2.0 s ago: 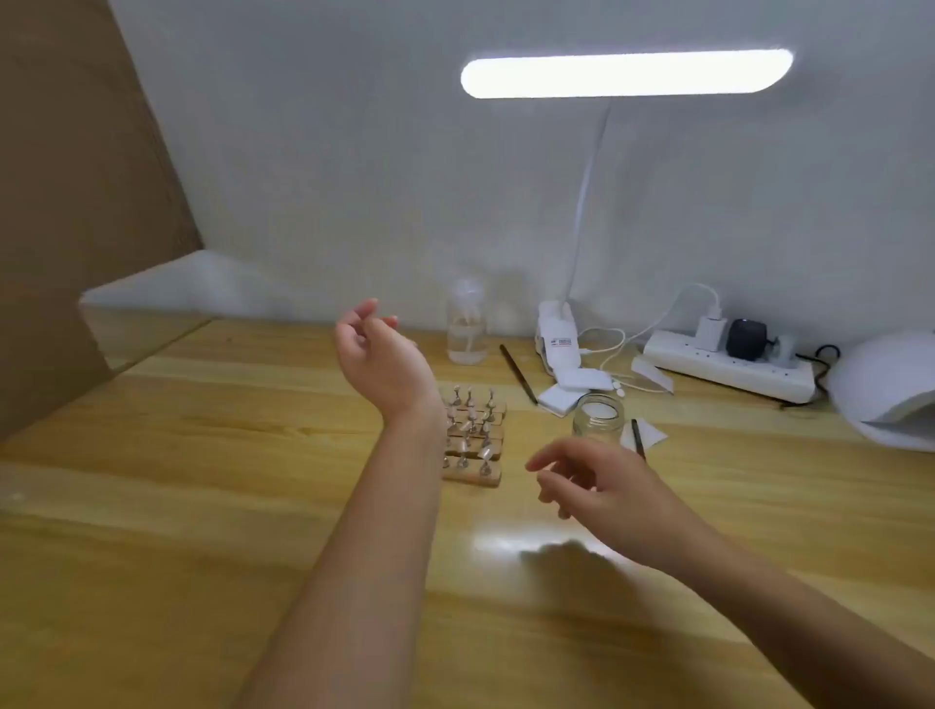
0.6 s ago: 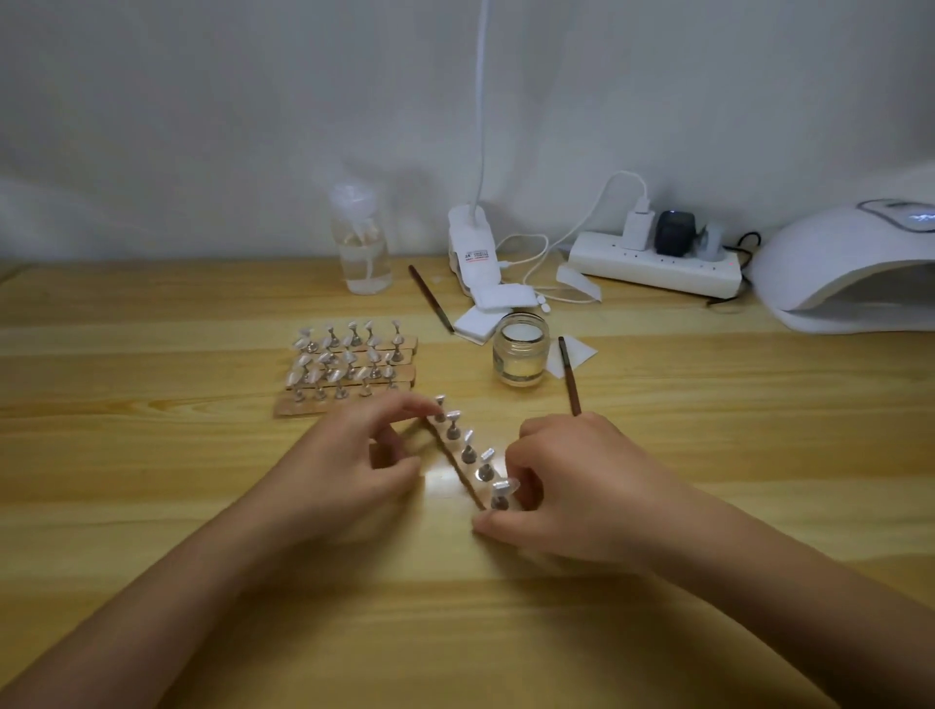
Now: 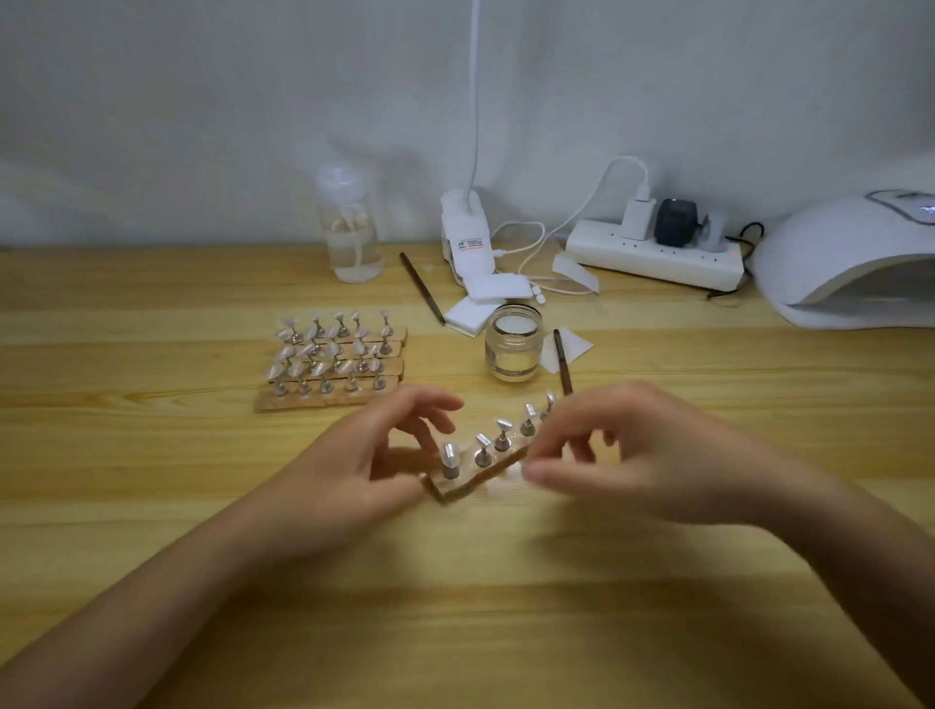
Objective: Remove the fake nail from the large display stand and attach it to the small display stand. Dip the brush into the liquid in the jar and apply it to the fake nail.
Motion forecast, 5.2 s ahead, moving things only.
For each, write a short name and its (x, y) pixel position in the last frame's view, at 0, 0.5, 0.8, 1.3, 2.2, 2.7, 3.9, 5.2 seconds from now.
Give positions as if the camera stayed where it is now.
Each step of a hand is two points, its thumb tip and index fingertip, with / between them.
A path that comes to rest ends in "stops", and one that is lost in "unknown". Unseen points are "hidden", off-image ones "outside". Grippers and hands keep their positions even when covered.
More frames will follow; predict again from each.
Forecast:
small wooden nail display strip: (498, 455) (521, 429) (527, 415) (532, 403) stops
brown-handled nail brush: (565, 377) (588, 401) (610, 390) (681, 230) (552, 262) (604, 249) (639, 275) (611, 404)
fake nail on metal peg: (450, 460) (463, 403) (470, 393) (481, 383) stops
fake nail on metal peg: (484, 450) (494, 412) (501, 401) (510, 391) stops
left hand: (422, 484)/(471, 409) (482, 428)/(495, 375) (491, 413)/(493, 366) (488, 385)/(494, 386) (494, 403)/(495, 384) (492, 401)/(493, 382) (485, 389)/(497, 381) (479, 389)/(496, 377)
right hand: (524, 470)/(517, 483) (548, 363)/(571, 342) (587, 342)/(571, 324) (636, 179)/(618, 232) (488, 262)/(533, 295) (553, 213)/(589, 276) (621, 210)/(635, 273) (584, 342)/(533, 379)

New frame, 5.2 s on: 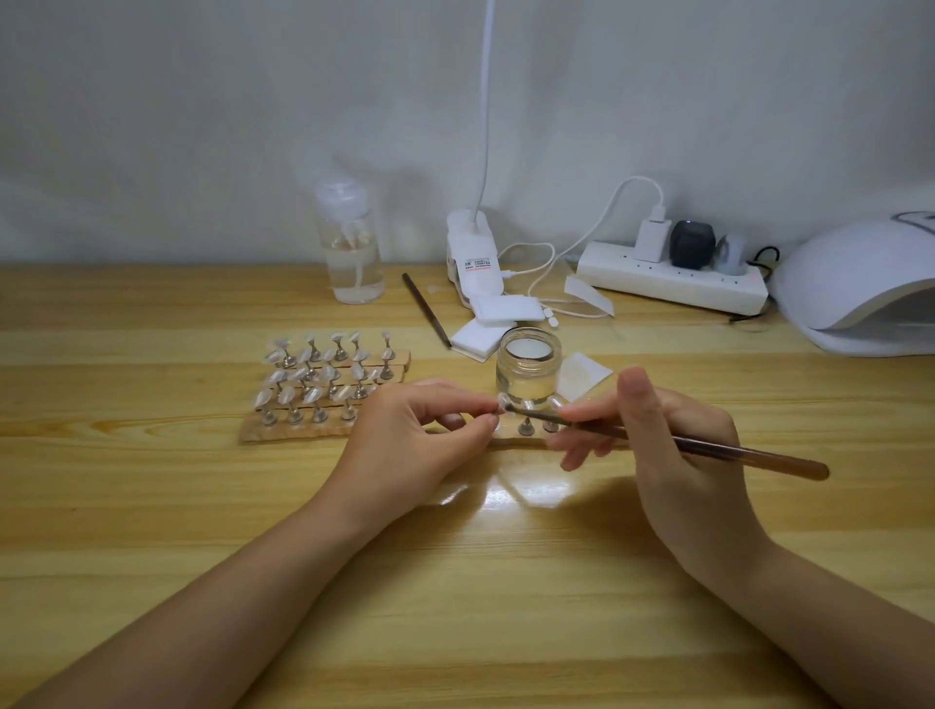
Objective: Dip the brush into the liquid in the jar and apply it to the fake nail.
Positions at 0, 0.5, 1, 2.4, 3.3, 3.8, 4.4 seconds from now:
brown-handled nail brush: (668, 440) (685, 446) (699, 439) (655, 428) (649, 429) (653, 429) (665, 435)
right hand: (621, 365)/(559, 408) (632, 362)/(572, 430) (648, 356)/(574, 423) (611, 347)/(548, 403) (602, 360)/(544, 404) (605, 353)/(546, 406) (603, 350)/(556, 420)

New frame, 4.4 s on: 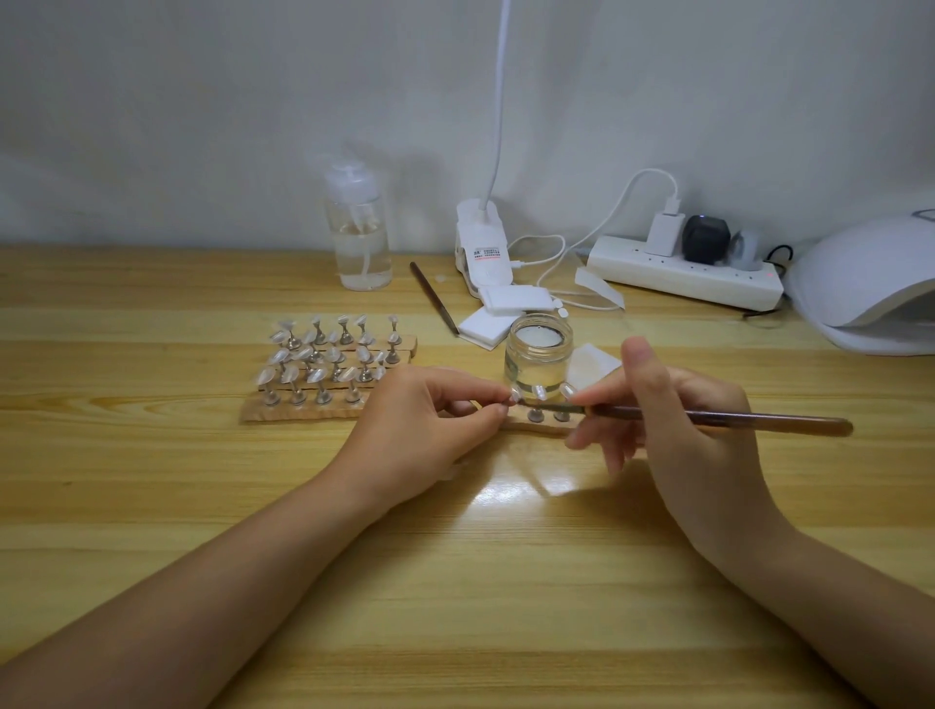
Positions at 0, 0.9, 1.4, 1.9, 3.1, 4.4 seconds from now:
brown-handled nail brush: (685, 417) (708, 412) (706, 425) (703, 423) (682, 415) (679, 411)
right hand: (621, 327)/(569, 401) (674, 329)/(586, 378) (666, 340)/(579, 410) (652, 337)/(578, 417) (640, 331)/(565, 396) (634, 324)/(567, 393)

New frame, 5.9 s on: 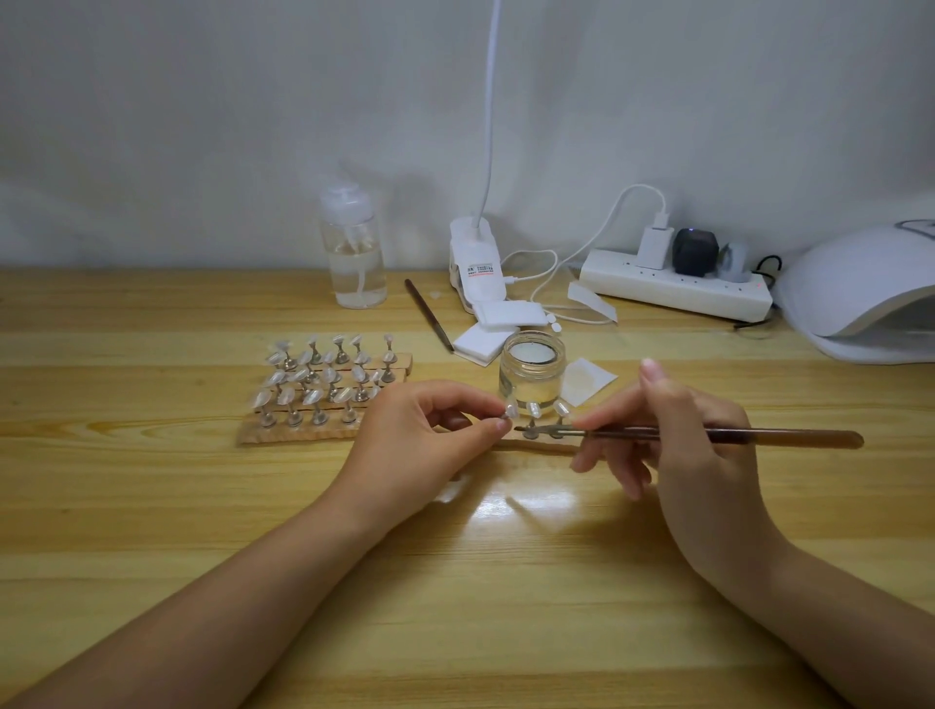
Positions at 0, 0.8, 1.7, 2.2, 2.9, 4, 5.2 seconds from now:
brown-handled nail brush: (688, 434) (668, 425) (678, 427) (730, 415) (723, 409) (729, 402) (617, 266)
fake nail on metal peg: (510, 414) (513, 407) (508, 407) (507, 392) (505, 411) (494, 434) (494, 434)
left hand: (512, 422)/(519, 414) (513, 418)/(531, 405) (506, 420)/(530, 411) (508, 405)/(526, 395) (508, 423)/(505, 388) (552, 461)/(538, 428) (537, 418)/(534, 414)
right hand: (644, 362)/(573, 426) (624, 356)/(560, 399) (634, 347)/(567, 406) (690, 339)/(617, 382) (688, 338)/(619, 376) (656, 335)/(623, 350) (546, 247)/(586, 305)

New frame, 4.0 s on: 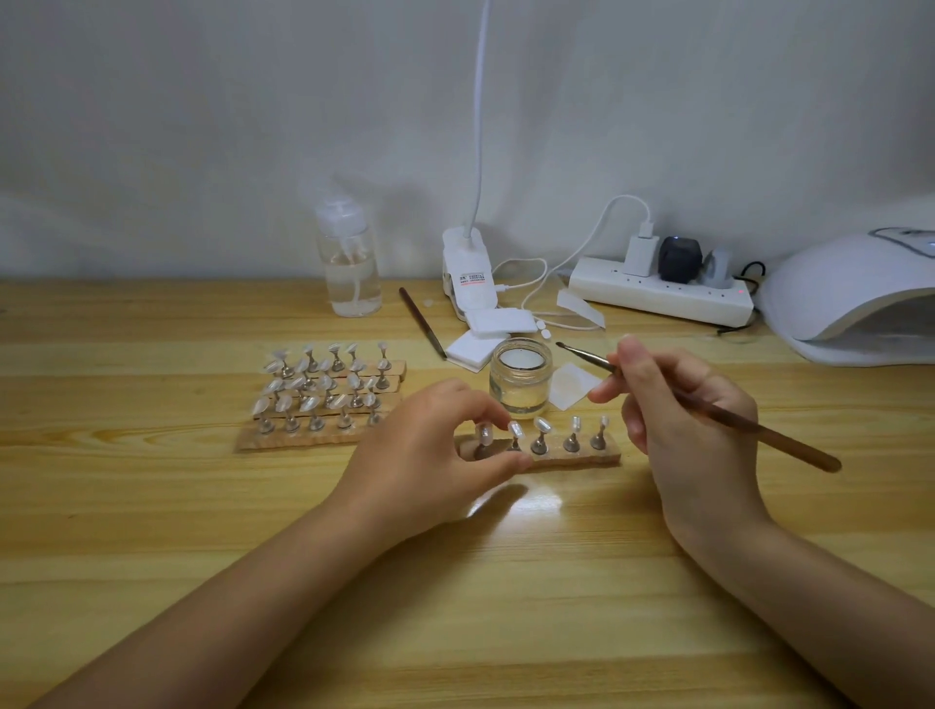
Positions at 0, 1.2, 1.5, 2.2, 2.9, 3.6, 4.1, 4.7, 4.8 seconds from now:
brown-handled nail brush: (698, 405) (598, 277) (632, 289) (662, 290) (646, 390) (640, 386) (636, 387) (662, 383) (670, 382)
fake nail on metal peg: (516, 437) (509, 419) (482, 380) (485, 375) (489, 379) stops
left hand: (537, 462)/(524, 431) (522, 421)/(519, 418) (502, 395)/(504, 385) (489, 391)/(504, 365) stops
right hand: (630, 342)/(602, 356) (531, 259)/(570, 313) (581, 257)/(599, 316) (616, 248)/(629, 308) (583, 310)/(533, 360) (588, 308)/(529, 362) (577, 306)/(526, 371) (618, 308)/(550, 393) (618, 301)/(556, 386)

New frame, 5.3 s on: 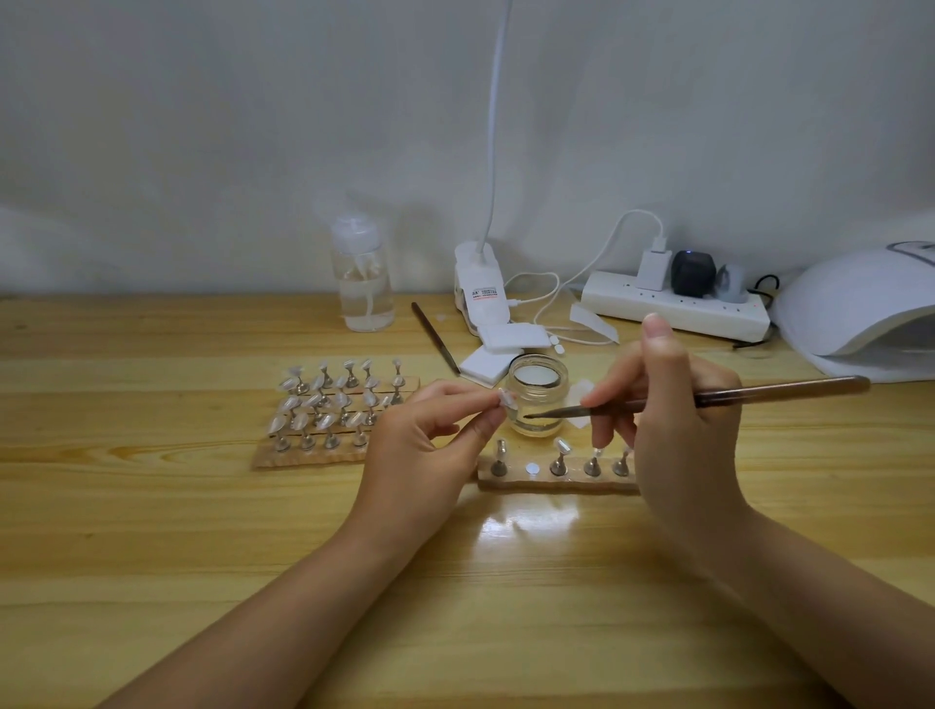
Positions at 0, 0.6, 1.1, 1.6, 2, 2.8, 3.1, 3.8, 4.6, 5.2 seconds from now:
brown-handled nail brush: (697, 399) (679, 414) (670, 409) (668, 406) (663, 403) (681, 399) (681, 403) (665, 407) (662, 392) (672, 396)
right hand: (648, 323)/(583, 409) (603, 328)/(557, 389) (613, 328)/(553, 398) (606, 329)/(551, 399) (613, 325)/(553, 398) (603, 314)/(564, 382) (617, 320)/(569, 406) (610, 321)/(555, 398) (608, 309)/(555, 383) (608, 312)/(560, 403)

